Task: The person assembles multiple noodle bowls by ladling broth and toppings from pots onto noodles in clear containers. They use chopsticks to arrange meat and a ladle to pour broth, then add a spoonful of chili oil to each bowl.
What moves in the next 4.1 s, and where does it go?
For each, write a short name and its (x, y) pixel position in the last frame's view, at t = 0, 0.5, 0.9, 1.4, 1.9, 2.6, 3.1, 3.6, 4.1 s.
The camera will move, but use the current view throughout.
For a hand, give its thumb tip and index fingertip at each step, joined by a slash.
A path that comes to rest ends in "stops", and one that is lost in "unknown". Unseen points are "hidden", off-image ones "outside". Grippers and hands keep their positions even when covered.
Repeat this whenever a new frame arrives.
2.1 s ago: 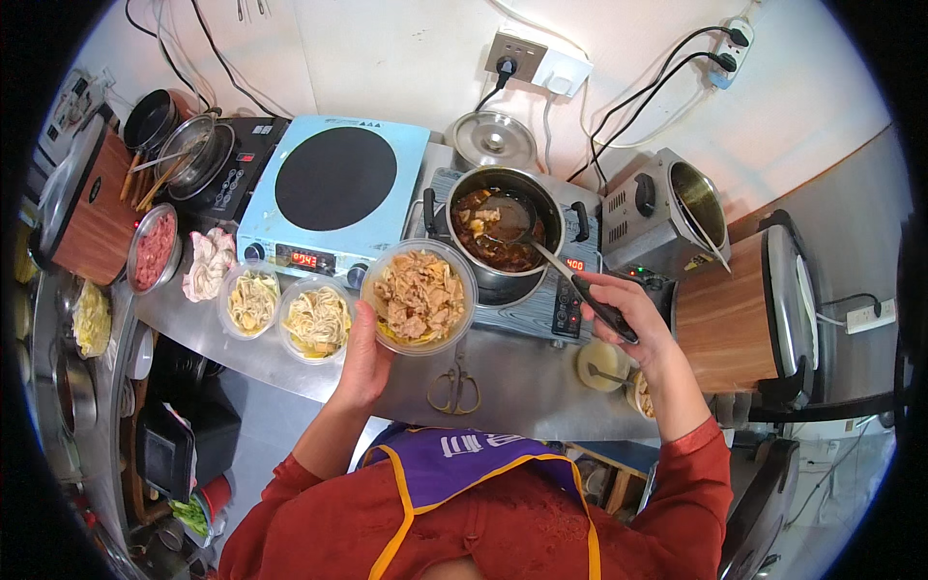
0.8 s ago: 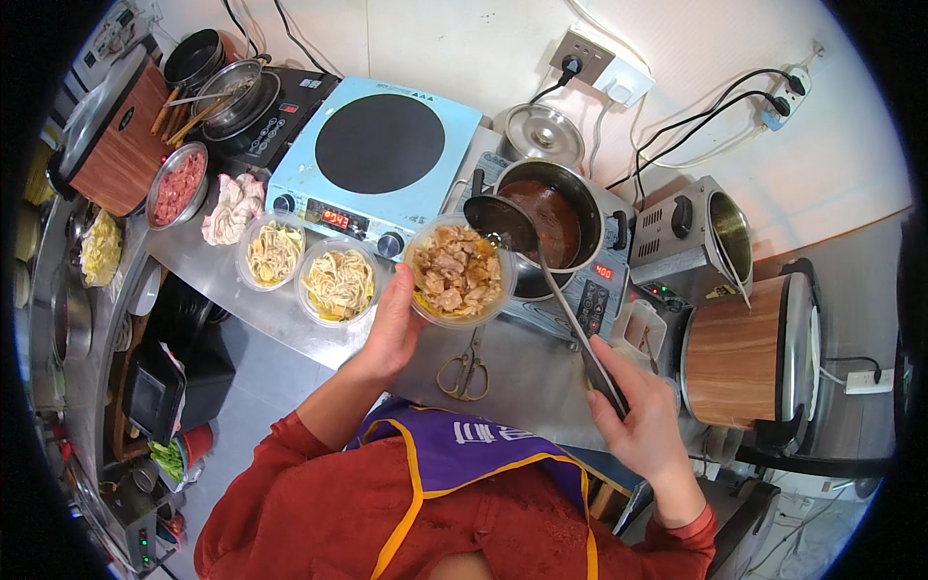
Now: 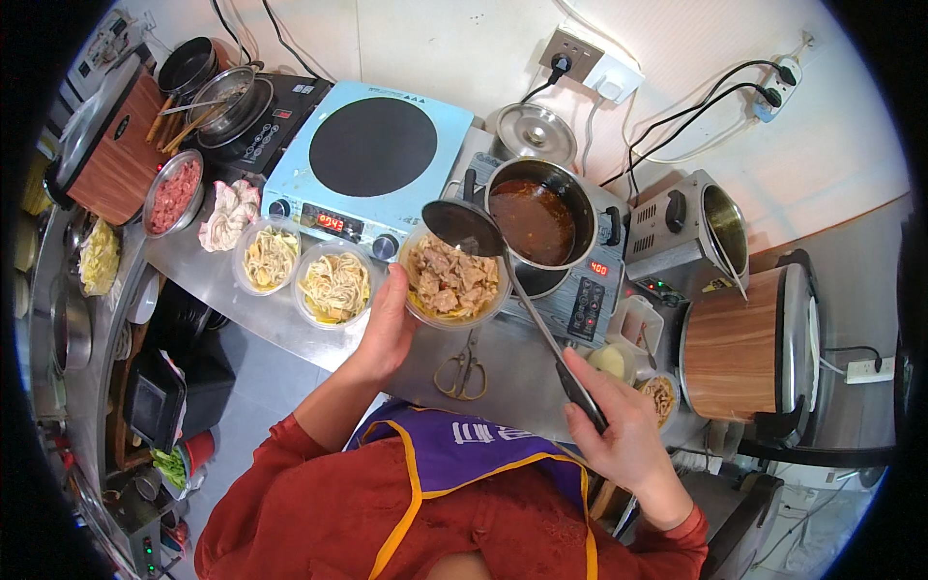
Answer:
metal ladle with black handle: (522, 294) (588, 245) (590, 246) (582, 262) (582, 257) (576, 266) (576, 252) (577, 273) (546, 304)
right hand: (569, 411)/(571, 353) (608, 318)/(614, 283) (608, 306)/(613, 275) (619, 296)/(602, 281) (612, 286)/(598, 274) (610, 312)/(598, 289) (614, 283)/(596, 269) (642, 322)/(613, 304) (594, 381)/(582, 338)

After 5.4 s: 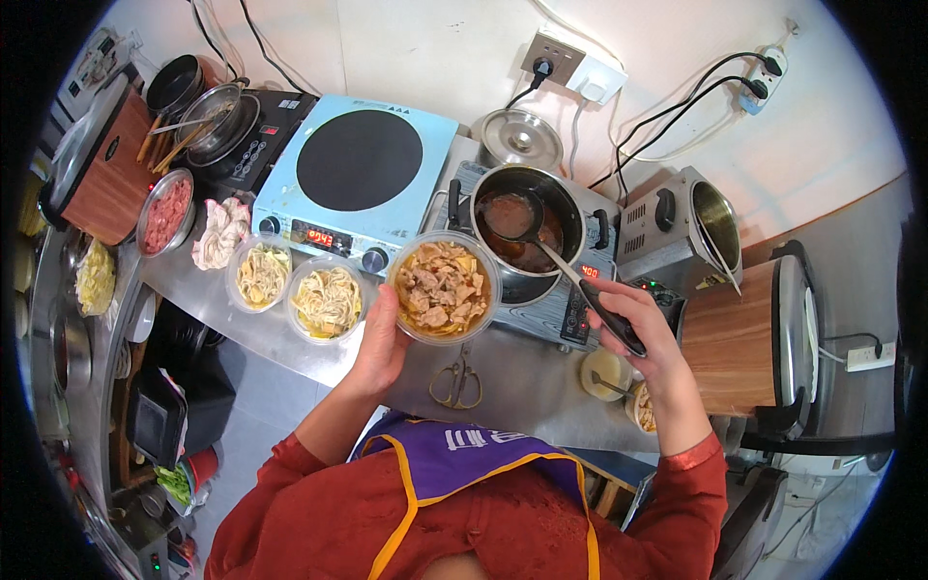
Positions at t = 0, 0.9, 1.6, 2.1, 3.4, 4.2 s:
clear plastic bowl of noodles topped with meat: (442, 287) (444, 301) (428, 298) (416, 296) (453, 335) (470, 337)
metal ladle with black handle: (560, 262) (532, 317) (564, 250) (562, 270) stops
scissors with gold handles: (458, 377) (458, 377) (458, 377) (458, 377) (491, 363) (495, 380)
right hand: (606, 295)/(586, 281) (612, 366)/(580, 342) (584, 299)/(585, 266) (509, 378)/(507, 362) (521, 397)/(525, 356) (520, 413)/(523, 375)

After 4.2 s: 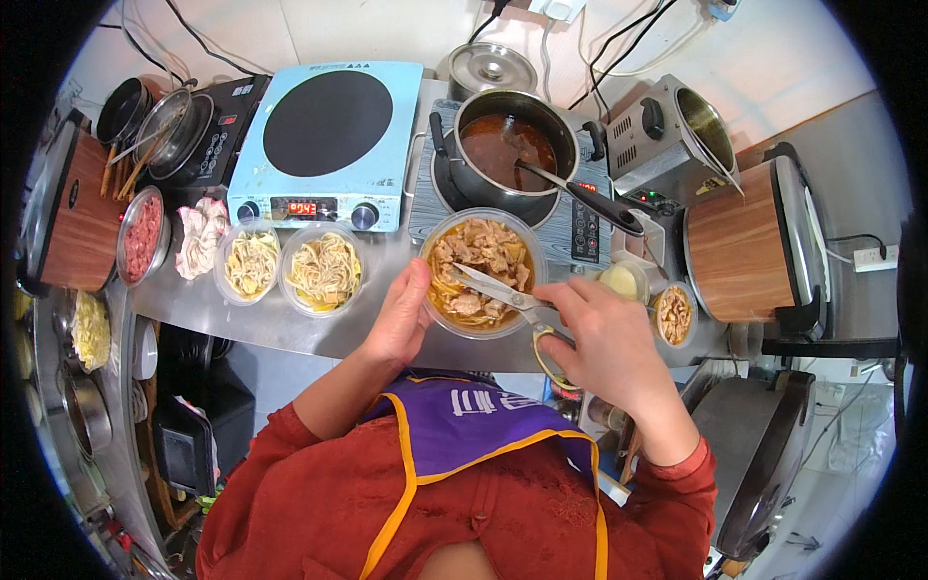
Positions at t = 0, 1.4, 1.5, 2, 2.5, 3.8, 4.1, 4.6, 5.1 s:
clear plastic bowl of noodles topped with meat: (481, 273) (483, 266) (484, 267) (479, 264) (474, 260) (432, 258) (435, 254) (430, 258) (449, 245)
scissors with gold handles: (525, 304) (551, 291) (543, 283) (543, 308) (569, 286) (528, 134) (522, 173) (528, 137) (542, 155)
small clump of yellow food strips: hidden hidden hidden hidden hidden hidden hidden (477, 151) (472, 172)
left hand: (412, 257)/(449, 256) (415, 252)/(449, 252) (418, 252)/(450, 253) (408, 250)/(445, 247) (400, 250)/(437, 242) (359, 274)/(393, 250) (361, 269)/(394, 244) (359, 272)/(392, 251) (379, 256)/(415, 238)
right hand: (553, 340)/(549, 298) (575, 333)/(578, 289) (562, 324)/(565, 281) (569, 346)/(569, 303) (591, 327)/(592, 287) (534, 150)/(527, 130) (527, 171)/(513, 143) (558, 147)/(540, 127) (592, 167)/(567, 144)

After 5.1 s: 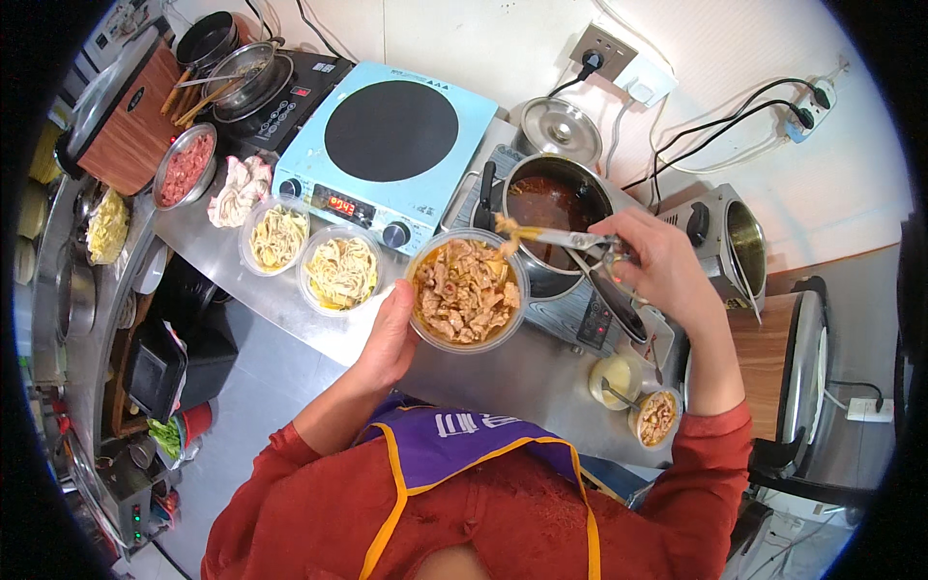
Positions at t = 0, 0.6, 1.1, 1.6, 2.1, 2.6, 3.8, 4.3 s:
clear plastic bowl of noodles topped with meat: (465, 291) (465, 303) (458, 304) (439, 331) (326, 364) (265, 331) (460, 299) (482, 293)
metal ladle with black handle: (594, 280) (594, 280) (594, 280) (594, 280) (594, 280) (594, 280) (601, 264) (610, 256)
scissors with gold handles: (577, 241) (531, 297) (511, 381) (465, 304) (389, 283) (383, 307) (362, 283) (362, 283)
small clump of yellow food strips: (509, 232) (482, 289) (484, 313) (421, 262) (357, 272) hidden hidden hidden
left hand: (397, 280)/(436, 273) (397, 283)/(438, 280) (390, 277)/(434, 279) (386, 308)/(417, 310) (261, 374)/(311, 345) (199, 356)/(244, 322) (383, 275)/(434, 271) (414, 270)/(453, 269)
right hand: (622, 263)/(606, 234) (582, 318)/(561, 281) (550, 397)/(507, 390) (499, 352)/(500, 304) (416, 305)/(414, 278) (393, 289)/(388, 316) (620, 321)/(631, 286) (645, 317)/(640, 291)

